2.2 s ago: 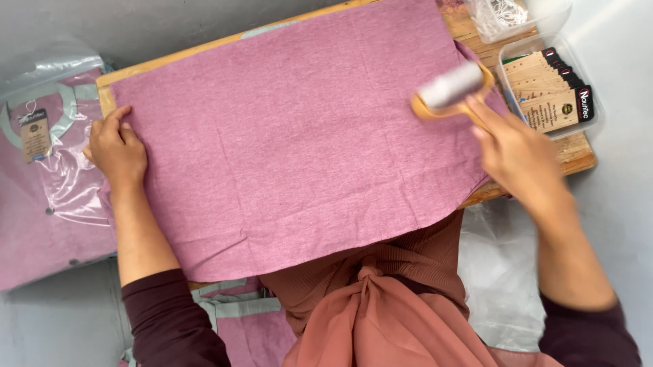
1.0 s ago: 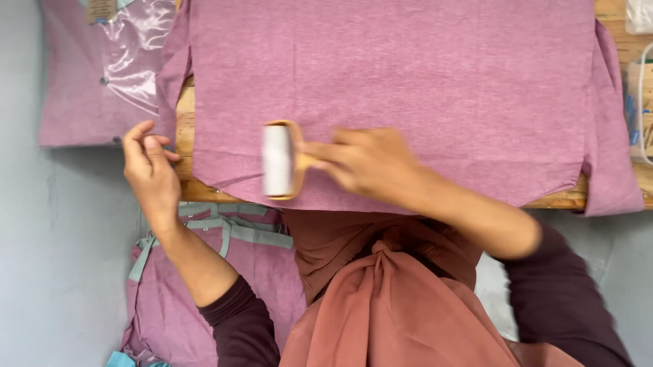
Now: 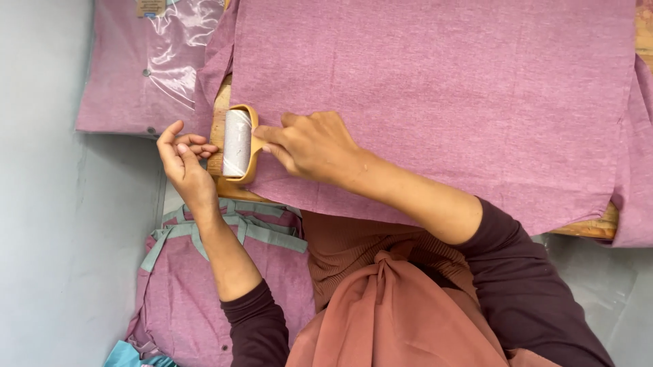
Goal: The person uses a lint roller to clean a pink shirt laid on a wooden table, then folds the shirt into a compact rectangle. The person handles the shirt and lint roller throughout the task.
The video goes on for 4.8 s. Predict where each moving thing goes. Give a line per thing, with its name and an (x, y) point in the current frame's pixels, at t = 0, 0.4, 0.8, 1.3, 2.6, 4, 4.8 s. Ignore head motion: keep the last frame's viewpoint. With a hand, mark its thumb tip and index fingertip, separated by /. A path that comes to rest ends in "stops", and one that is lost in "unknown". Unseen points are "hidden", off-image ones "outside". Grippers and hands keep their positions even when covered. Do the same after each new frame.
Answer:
lint roller with yellow handle: (254, 145) (448, 130) (267, 43) (449, 64) (333, 92) (644, 167) (617, 197)
left hand: (179, 144)/(182, 124) (231, 133)/(219, 121) (228, 135)/(222, 117) (223, 60)/(223, 55) (246, 9)/outside (241, 14)/outside (237, 14)/(230, 1)
right hand: (271, 147)/(263, 134) (472, 142)/(463, 125) (285, 42)/(276, 31) (464, 68)/(457, 50) (357, 97)/(344, 80) outside (642, 242)/(640, 199)

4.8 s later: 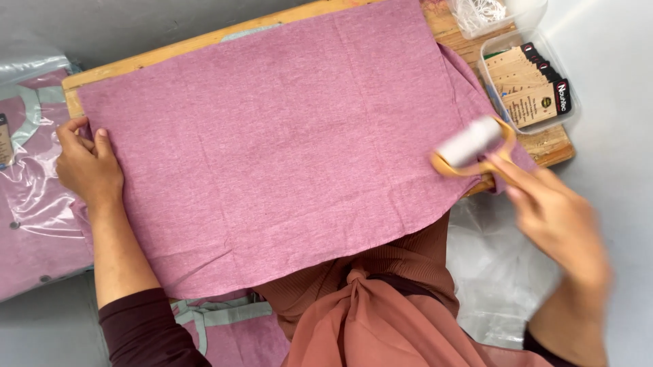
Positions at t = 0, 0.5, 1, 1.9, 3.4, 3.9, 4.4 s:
lint roller with yellow handle: (480, 158) (353, 190) (346, 222) (152, 266) (366, 136) (319, 67) (420, 83)
left hand: (99, 130)/(85, 123) (95, 136)/(88, 126) (152, 263)/(125, 257) (91, 316)/(78, 302) (112, 135)/(104, 123) (109, 136)/(105, 123) (107, 136)/(104, 122)
right hand: (513, 186)/(494, 153) (385, 189)/(367, 172) (380, 215)/(360, 203) (185, 263)/(163, 261) (394, 154)/(375, 127) (347, 85)/(329, 61) (441, 99)/(425, 81)

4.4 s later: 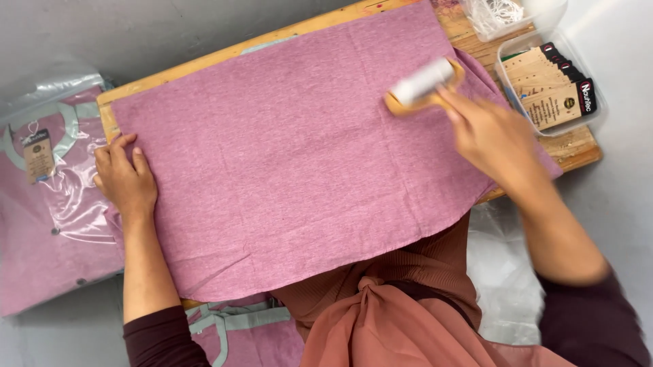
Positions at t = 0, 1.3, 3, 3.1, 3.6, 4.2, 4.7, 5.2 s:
lint roller with yellow handle: (432, 94) (556, 60) (551, 58) stops
pink long-sleeved shirt with gray trim: (306, 158) (344, 182) (167, 195) (210, 169) (258, 159) (326, 146) (331, 145) (332, 144)
left hand: (135, 151)/(133, 138) (162, 318)/(153, 308) unknown
right hand: (453, 109)/(437, 91) (563, 98)/(584, 74) (338, 159)/(332, 142) (339, 126)/(333, 110) unknown

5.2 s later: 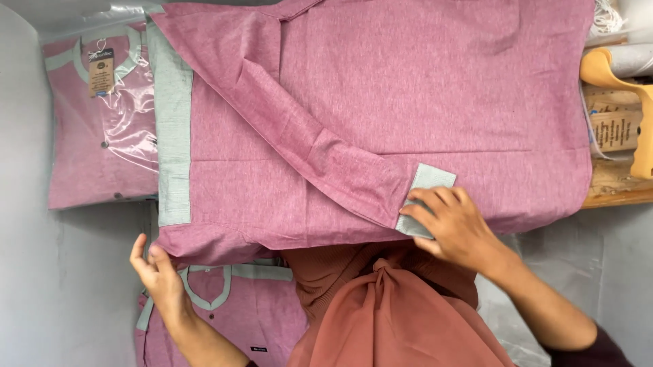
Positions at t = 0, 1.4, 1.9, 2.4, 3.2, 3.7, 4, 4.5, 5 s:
pink long-sleeved shirt with gray trim: (372, 127) (352, 141) (345, 138) (345, 138) (363, 156) (355, 113) (355, 113) (352, 135) (360, 151)
left hand: (154, 246)/(143, 237) (151, 220)/(133, 195) (237, 209)/(216, 179) (205, 218)/(181, 194) (156, 325)/(158, 323) (122, 146)/(131, 134) (155, 205)/(150, 198) (147, 215)/(119, 207) (168, 172)/(156, 155)
right hand: (410, 240)/(406, 214) (418, 173)/(431, 138) (401, 190)/(411, 147) (553, 204)/(577, 175) (568, 243)/(554, 219) (558, 152)/(569, 136) (568, 158)/(581, 166) (581, 176)/(583, 182) (511, 147)/(506, 121)

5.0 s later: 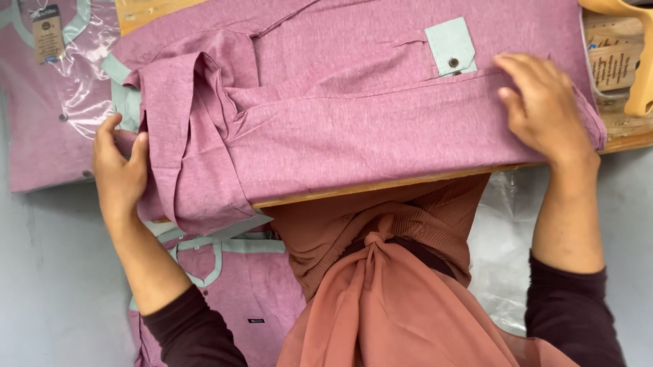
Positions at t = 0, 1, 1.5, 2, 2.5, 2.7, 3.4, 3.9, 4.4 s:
pink long-sleeved shirt with gray trim: (347, 107) (345, 97) (349, 100) (342, 97) (358, 87) (346, 89) (349, 90) (358, 87) (355, 85)
left hand: (139, 138)/(124, 120) (162, 110)/(156, 120) (145, 111)/(113, 106) (308, 194)/(292, 154) (211, 233)/(197, 223) (275, 249)/(265, 229) (219, 164)/(199, 153) (213, 164)/(200, 153) (175, 158)/(158, 147)
right hand: (507, 91)/(502, 63) (463, 59)/(463, 51) (484, 73)/(497, 40) (466, 129)/(492, 88) (440, 167)/(437, 163) (324, 287)/(299, 217) (320, 223)/(290, 228) (293, 209)/(296, 210) (449, 79)/(458, 44)

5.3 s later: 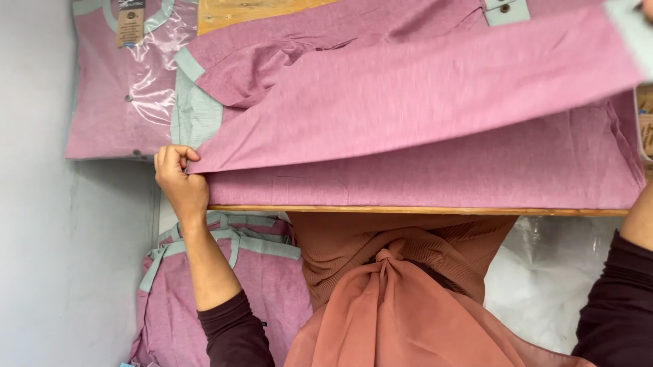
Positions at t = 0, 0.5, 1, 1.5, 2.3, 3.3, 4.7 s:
pink long-sleeved shirt with gray trim: (408, 112) (391, 118) (395, 126) (414, 145) (406, 131) (385, 113) (364, 144)
left hand: (190, 160)/(196, 162) (180, 177)/(188, 169) (166, 181)/(162, 175) (164, 211)/(158, 188) (222, 126)/(237, 119) outside (141, 83)/(137, 89)
right hand: (627, 34)/(610, 28) (574, 141)/(589, 108) (614, 187)/(652, 188) (626, 211)/outside (472, 100)/(466, 60) outside (539, 91)/(568, 53)

